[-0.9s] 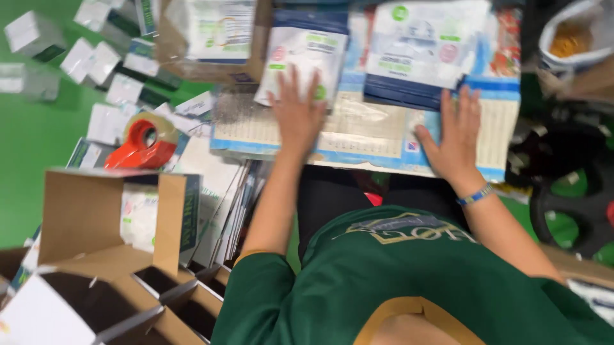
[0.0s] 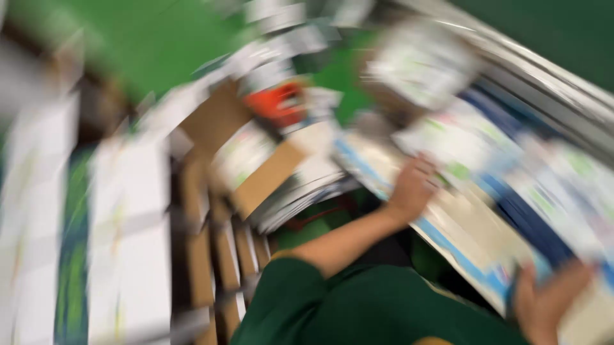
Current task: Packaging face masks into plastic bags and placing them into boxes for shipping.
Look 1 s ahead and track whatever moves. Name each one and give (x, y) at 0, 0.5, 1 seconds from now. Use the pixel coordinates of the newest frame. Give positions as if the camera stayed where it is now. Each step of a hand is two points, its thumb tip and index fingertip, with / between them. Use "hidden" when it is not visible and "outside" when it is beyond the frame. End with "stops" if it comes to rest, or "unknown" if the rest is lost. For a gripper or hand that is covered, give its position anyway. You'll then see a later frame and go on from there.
right hand: (526, 266)/(583, 266) outside outside

